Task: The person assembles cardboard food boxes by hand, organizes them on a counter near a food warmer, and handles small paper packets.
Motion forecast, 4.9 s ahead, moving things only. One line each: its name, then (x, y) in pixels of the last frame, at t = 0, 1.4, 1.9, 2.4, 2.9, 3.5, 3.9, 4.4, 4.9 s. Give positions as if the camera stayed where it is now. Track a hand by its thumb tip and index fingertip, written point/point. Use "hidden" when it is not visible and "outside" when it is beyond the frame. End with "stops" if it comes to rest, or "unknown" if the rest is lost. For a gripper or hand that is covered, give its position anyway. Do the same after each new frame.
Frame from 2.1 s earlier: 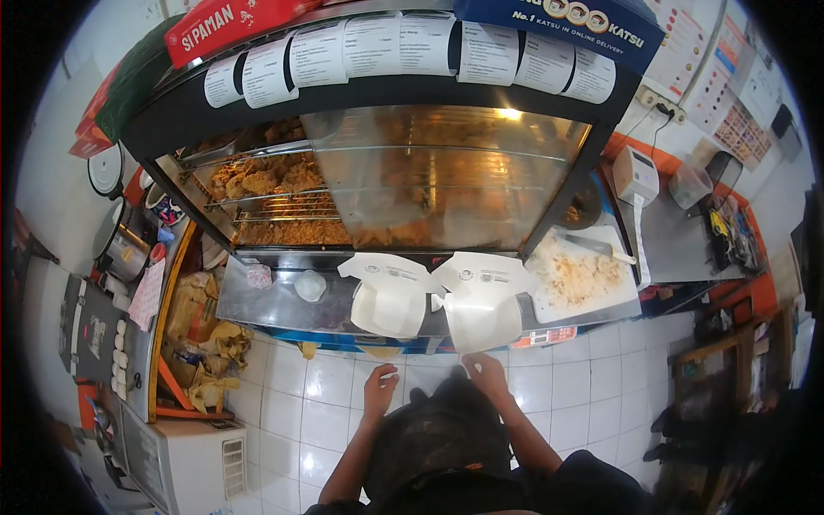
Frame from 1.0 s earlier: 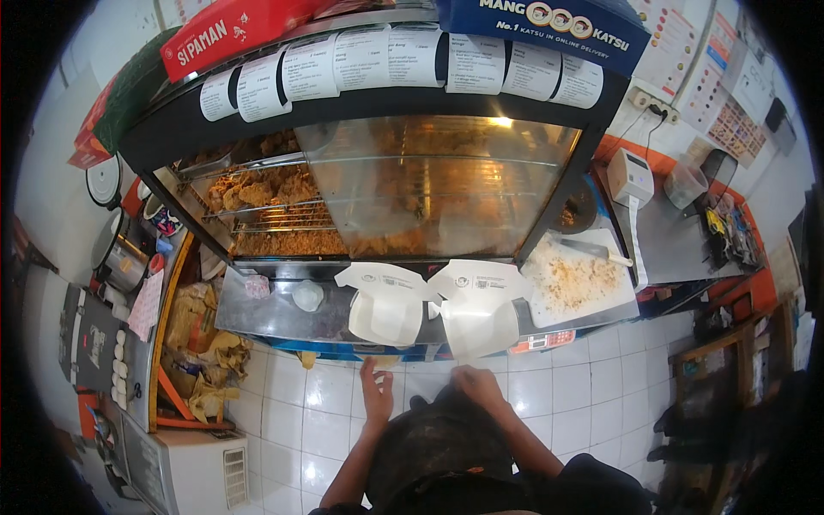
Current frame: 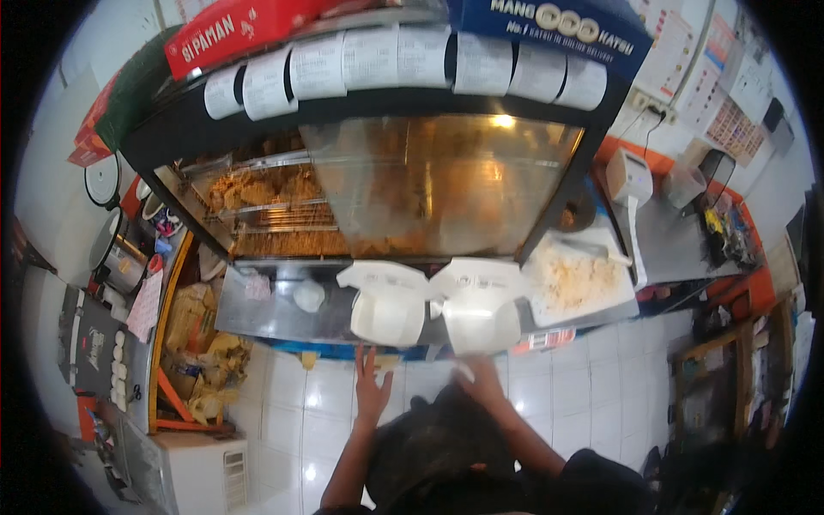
blue and white cardboard food box: (480, 306) (496, 297) (509, 321) (482, 371) (481, 343) (569, 333) (574, 371) (527, 353) (496, 350)
left hand: (389, 369)/(374, 344) (452, 329)/(449, 322) (490, 362)/(493, 344) (505, 383)/(511, 376) (468, 343)/(470, 341) (531, 312)/(534, 298) (545, 361)/(548, 343) (513, 344)/(516, 337) (488, 319)/(495, 318)
right hand: (456, 370)/(458, 355) (469, 340)/(475, 319) (511, 354)/(506, 346) (501, 372)/(477, 365) (482, 398)/(486, 375) (518, 395)/(539, 372) (539, 405)/(567, 390) (505, 382)/(519, 367) (493, 380)/(510, 346)

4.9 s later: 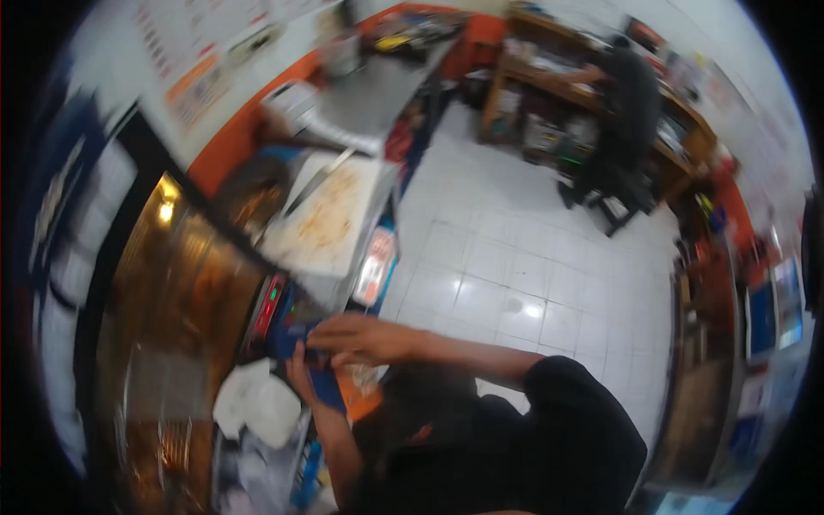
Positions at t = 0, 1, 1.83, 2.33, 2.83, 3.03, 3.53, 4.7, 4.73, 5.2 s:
blue and white cardboard food box: (259, 406) (259, 406) (275, 368) stops
blue and white cardboard food box: (315, 360) (308, 307) (241, 325) stops
blue and white cardboard food box: hidden hidden hidden hidden (139, 514) outside (354, 449) (336, 459) stops
left hand: (300, 341)/(306, 332) (312, 367)/(306, 369) (324, 368)/(310, 363) (321, 416)/(312, 418) (291, 489)/(271, 494) outside (399, 469)/(378, 470) (390, 488)/(370, 484) (389, 490)/(370, 484) (393, 492)/(374, 489)
right hand: (346, 373)/(319, 346) (290, 287)/(279, 291) (138, 32)/(131, 37) unknown

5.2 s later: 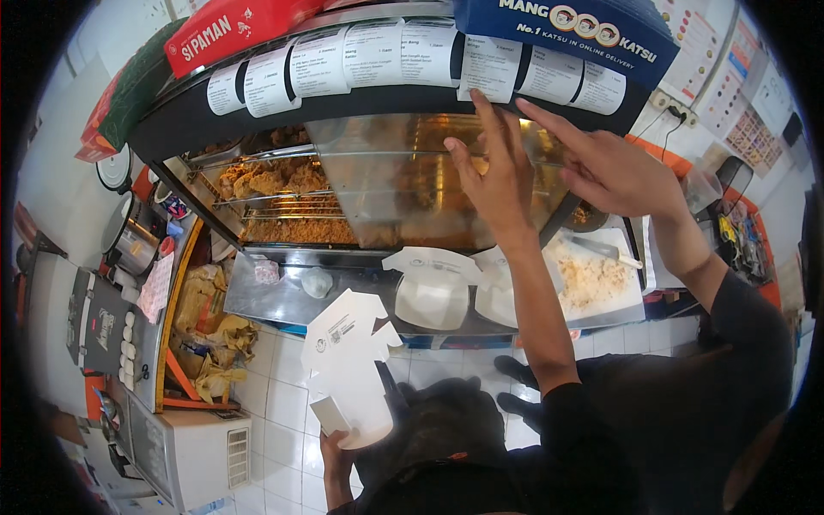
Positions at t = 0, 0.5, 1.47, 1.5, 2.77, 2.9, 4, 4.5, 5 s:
blue and white cardboard food box: (352, 371) (350, 368) (345, 359) (345, 360) (376, 411) (362, 420) (410, 441) (391, 411) (359, 353)
left hand: (347, 435)/(341, 415) (339, 430)/(333, 409) (334, 418)/(334, 407) (334, 417)/(334, 407) (360, 448)/(364, 443) (358, 450)/(360, 445) (401, 471)/(416, 456) (372, 412)/(391, 408) (326, 359)/(347, 356)
right hand: (452, 143)/(474, 96) (453, 142)/(476, 96) (384, 340)/(376, 323) (375, 345)/(367, 329) (362, 437)/(360, 423) (356, 443)/(357, 436) (442, 457)/(446, 424) (415, 453)/(407, 441) (362, 379)/(354, 366)

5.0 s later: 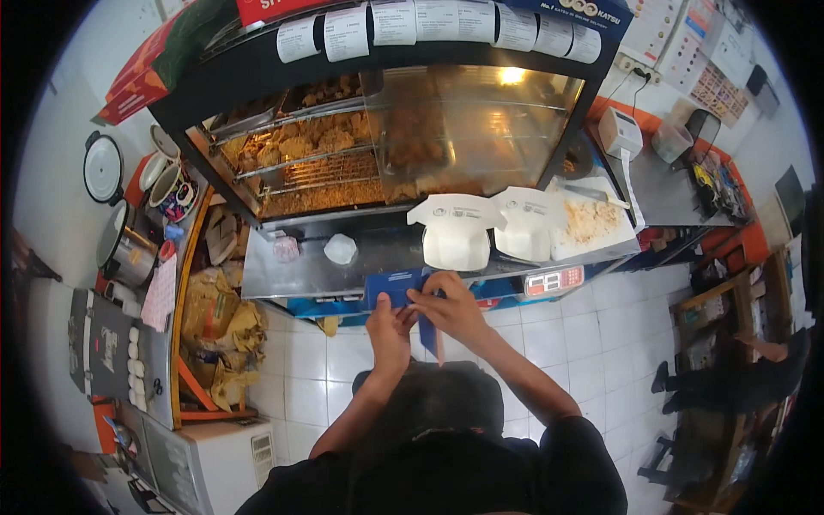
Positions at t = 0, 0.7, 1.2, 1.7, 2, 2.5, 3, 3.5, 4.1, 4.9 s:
blue and white cardboard food box: (402, 299) (368, 269) (386, 240) (386, 240) (386, 240) (386, 240) (386, 240) (386, 240) (396, 243) (401, 235)
sliding glass warmer door: (470, 129) (470, 129) (470, 138) (377, 136) (336, 142) (307, 148) (299, 151) stops
sliding glass warmer door: hidden hidden (476, 136) (476, 136) (477, 131) (345, 151) (305, 152) stops
left hand: (382, 297)/(400, 292) (336, 295)/(354, 283) (330, 317)/(338, 306) (394, 137)/(347, 118) (357, 121)/(304, 120) (305, 132)/(262, 135) (352, 293)/(336, 267) (342, 330)/(340, 335) (411, 283)/(416, 272) (342, 360)/(341, 354)
right hand: (419, 310)/(412, 296) (385, 239)/(371, 230) (504, 148)/(532, 144) (436, 175)/(470, 160) (495, 145)/(533, 152) (387, 216)/(398, 185) (429, 370)/(427, 367) (468, 353)/(473, 348) (496, 260)/(497, 245) outside

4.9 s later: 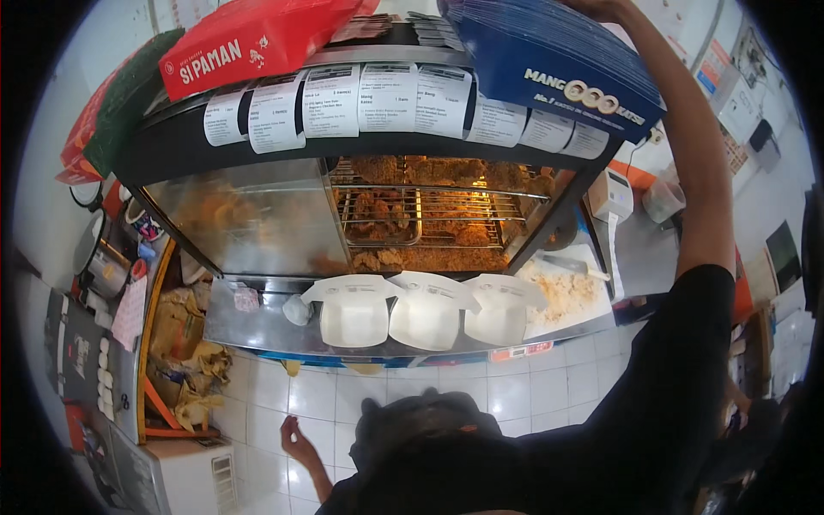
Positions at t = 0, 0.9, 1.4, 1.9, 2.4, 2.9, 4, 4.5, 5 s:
blue and white cardboard food box: hidden hidden hidden (212, 390) (265, 381) (299, 401) (276, 374) (243, 372) hidden
left hand: (295, 420)/(294, 414) (346, 427)/(347, 420) (301, 406)/(277, 377) (259, 418)/(256, 403) (291, 424)/(284, 415) (281, 398)/(285, 388) (297, 375)/(299, 361) (349, 401)/(328, 372) (381, 418)/(372, 409)
right hand: outside/(544, 2) outside unknown

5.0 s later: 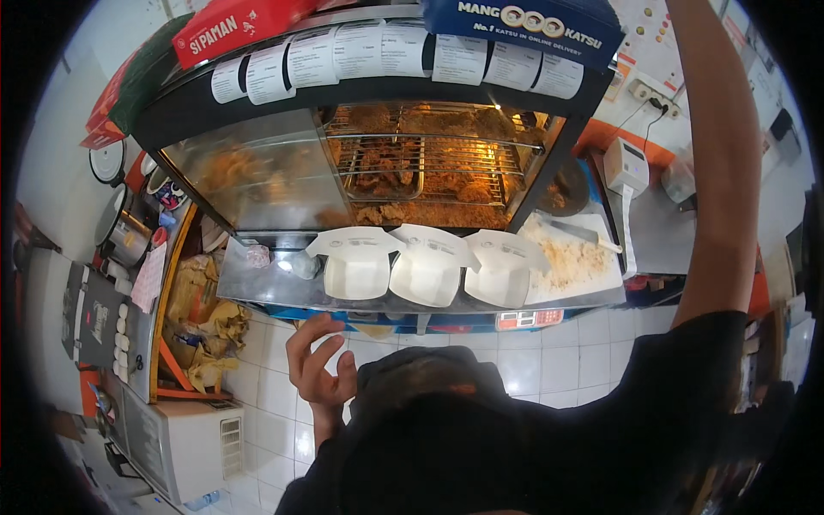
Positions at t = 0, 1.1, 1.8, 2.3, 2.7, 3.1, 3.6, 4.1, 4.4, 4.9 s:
left hand: (349, 347)/(340, 335) (337, 337)/(335, 333) (334, 333)/(333, 325) (371, 324)/(367, 313) (381, 309)/(383, 298) (371, 307)/(375, 298) (355, 306)/(353, 290) (314, 274)/(297, 254) (314, 269)/(306, 245) (348, 306)/(347, 282)
right hand: outside outside outside outside outside outside outside (445, 138)/(440, 121) (445, 324)/(447, 317) (380, 246)/(378, 238)

